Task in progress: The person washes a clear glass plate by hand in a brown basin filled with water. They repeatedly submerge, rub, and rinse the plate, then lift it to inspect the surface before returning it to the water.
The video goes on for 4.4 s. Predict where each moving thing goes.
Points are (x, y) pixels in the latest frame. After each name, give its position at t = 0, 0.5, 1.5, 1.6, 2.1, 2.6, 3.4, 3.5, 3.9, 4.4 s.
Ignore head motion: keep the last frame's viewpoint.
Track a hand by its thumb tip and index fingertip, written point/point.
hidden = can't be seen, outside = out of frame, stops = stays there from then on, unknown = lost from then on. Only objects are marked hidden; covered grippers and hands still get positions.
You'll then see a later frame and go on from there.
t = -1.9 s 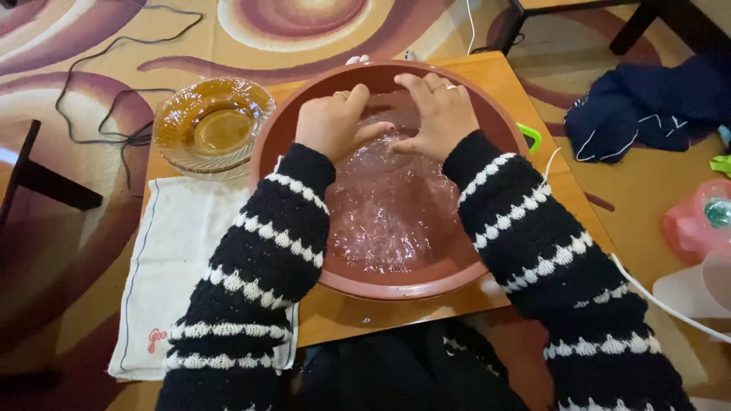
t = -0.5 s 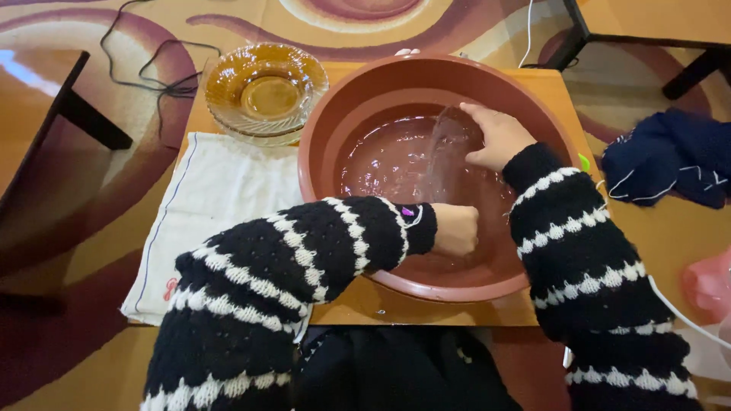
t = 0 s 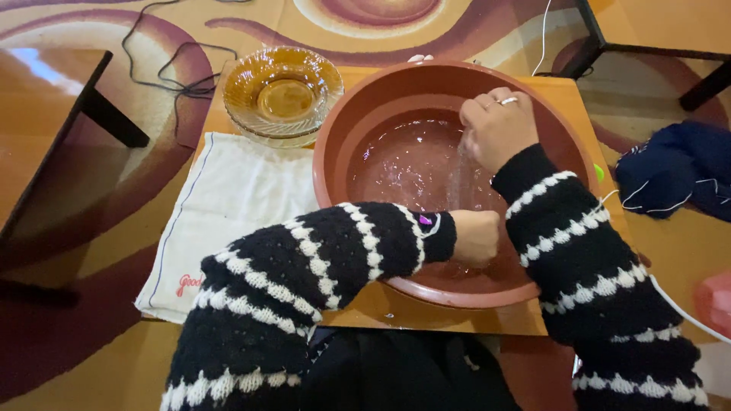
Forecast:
clear glass plate: (472, 183) (498, 163) (491, 147) (492, 153) (480, 132) (466, 134) (444, 172) (442, 176) stops
left hand: (488, 244)/(479, 250) (513, 186)/(517, 120) (453, 148)/(468, 138) (467, 154)/(475, 152) (433, 118)/(441, 114) (440, 113)/(438, 103) (417, 148)/(411, 134) (411, 149)/(406, 145) (402, 161)/(400, 153) (407, 159)/(403, 138)
right hand: (470, 130)/(470, 119) (526, 118)/(526, 119) (527, 105)/(521, 110) (515, 111)/(515, 108) (522, 92)/(515, 103) (493, 132)/(507, 106) (490, 158)/(486, 151) (485, 165)/(484, 158) (479, 186)/(471, 147) (483, 157)/(464, 115)

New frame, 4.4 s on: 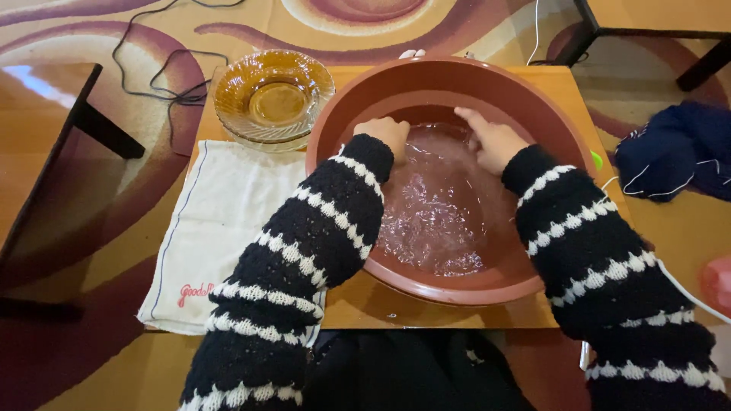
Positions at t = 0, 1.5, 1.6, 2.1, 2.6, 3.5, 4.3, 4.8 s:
clear glass plate: (434, 174) (461, 131) (460, 128) (459, 120) (450, 126) (428, 157) (417, 148) (420, 147)
left hand: (402, 157)/(397, 136) (420, 98)/(436, 96) (420, 95)/(434, 96) (418, 101)/(426, 91) (441, 87)/(412, 116) (433, 97)/(415, 75) (398, 91)/(378, 98) (403, 93)/(385, 104)
right hand: (479, 151)/(457, 110) (489, 111)/(500, 79) (492, 108)/(500, 82) (481, 112)/(498, 59) (501, 88)/(491, 97) (467, 159)/(477, 65) (460, 167)/(459, 127) (456, 177)/(459, 143)

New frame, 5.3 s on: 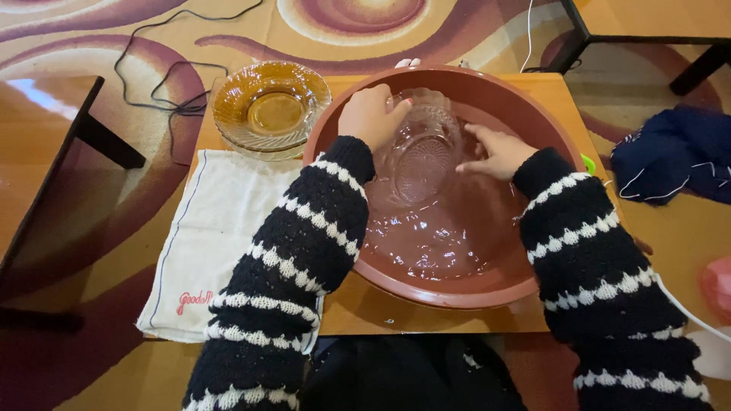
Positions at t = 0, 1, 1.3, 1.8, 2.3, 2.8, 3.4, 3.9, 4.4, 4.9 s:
clear glass plate: (421, 158) (436, 143) (446, 135) (442, 131) (447, 139) (446, 137) (444, 132) (450, 135) (444, 141) (438, 138)
left hand: (412, 103)/(389, 115) (414, 95)/(396, 102) (415, 114)/(398, 106) (454, 148)/(451, 74) (445, 136)/(418, 107) (438, 134)/(416, 113) (440, 112)/(423, 109) (423, 94)/(410, 105) (430, 102)/(414, 66) (444, 132)/(431, 61)
right hand: (457, 168)/(465, 128) (459, 141)/(488, 78) (461, 134)/(491, 72) (443, 146)/(450, 89) (465, 154)/(493, 63) (463, 155)/(485, 72) (458, 151)/(477, 83) (461, 137)/(503, 72) (459, 148)/(491, 86) (452, 149)/(484, 85)

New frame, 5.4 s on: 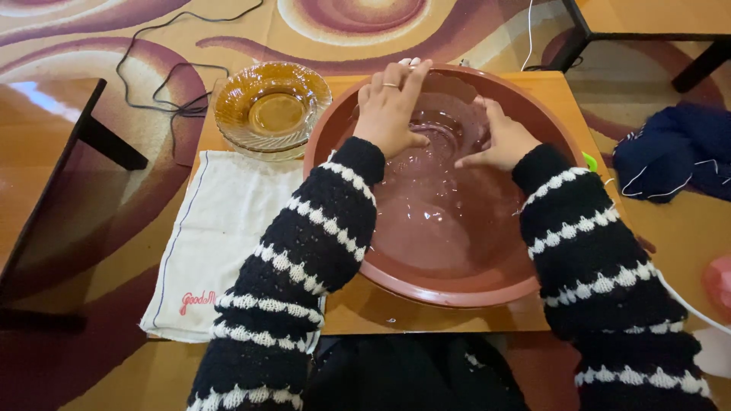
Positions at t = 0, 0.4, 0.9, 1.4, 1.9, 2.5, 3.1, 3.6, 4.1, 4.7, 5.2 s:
left hand: (429, 147)/(427, 61) (429, 141)/(417, 67) (420, 142)/(386, 100) (424, 129)/(407, 65) (423, 129)/(405, 83) (421, 129)/(404, 62) (421, 134)/(399, 85) (412, 142)/(378, 107) (426, 145)/(419, 66) (419, 138)/(392, 68) (422, 142)/(413, 104)
right hand: (456, 168)/(476, 101) (452, 160)/(481, 86) (461, 139)/(483, 73) (460, 152)/(488, 76) (457, 152)/(492, 77) (456, 145)/(483, 63) (459, 155)/(496, 75) (455, 139)/(488, 64) (451, 150)/(488, 69) (459, 139)/(492, 64) (453, 145)/(477, 73)

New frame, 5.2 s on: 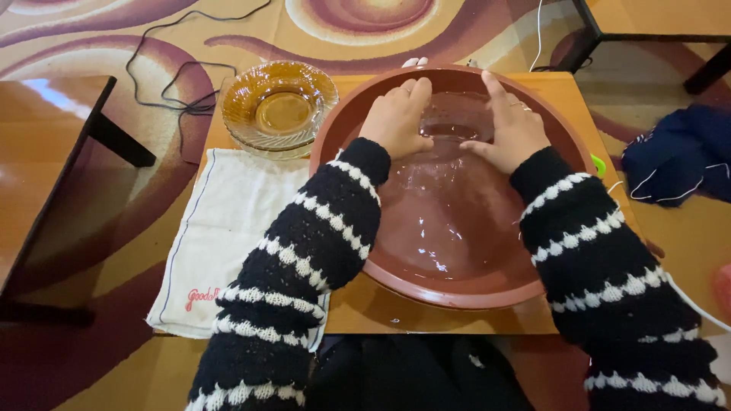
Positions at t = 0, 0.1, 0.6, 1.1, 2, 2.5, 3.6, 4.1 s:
clear glass plate: (450, 137) (448, 137) (450, 136) (456, 126) (453, 136) (454, 134) (464, 116) (447, 132)
left hand: (429, 144)/(421, 105) (431, 147)/(423, 104) (428, 145)/(418, 104) (434, 142)/(415, 105) (421, 136)/(459, 88) (427, 143)/(429, 95) (438, 132)/(420, 73) (442, 124)/(428, 110)
right hand: (460, 147)/(486, 74) (461, 149)/(478, 78) (460, 152)/(479, 74) (470, 141)/(503, 62) (467, 152)/(495, 71) (472, 153)/(509, 65) (472, 133)/(519, 53) (452, 146)/(467, 75)

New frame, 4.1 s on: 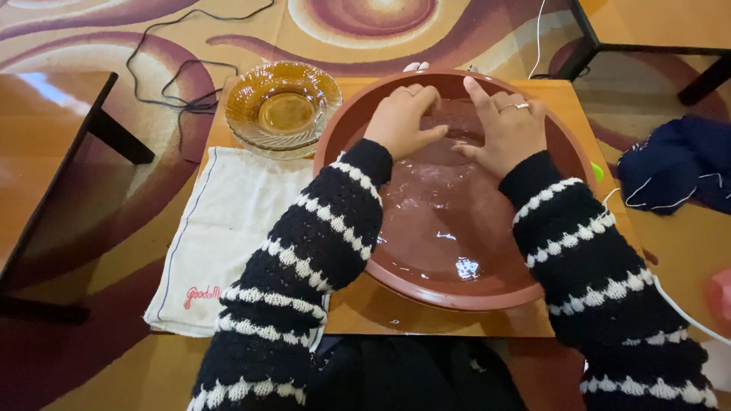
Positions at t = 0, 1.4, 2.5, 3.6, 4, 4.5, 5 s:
left hand: (446, 129)/(432, 115) (424, 101)/(421, 72) (444, 146)/(452, 97) (445, 146)/(441, 81) (445, 143)/(427, 95) (435, 140)/(409, 102) (439, 154)/(409, 92)
right hand: (455, 151)/(471, 81) (467, 136)/(501, 78) (464, 158)/(498, 70) (463, 161)/(504, 76) (470, 155)/(504, 107) (469, 145)/(503, 95) (474, 147)/(492, 82)

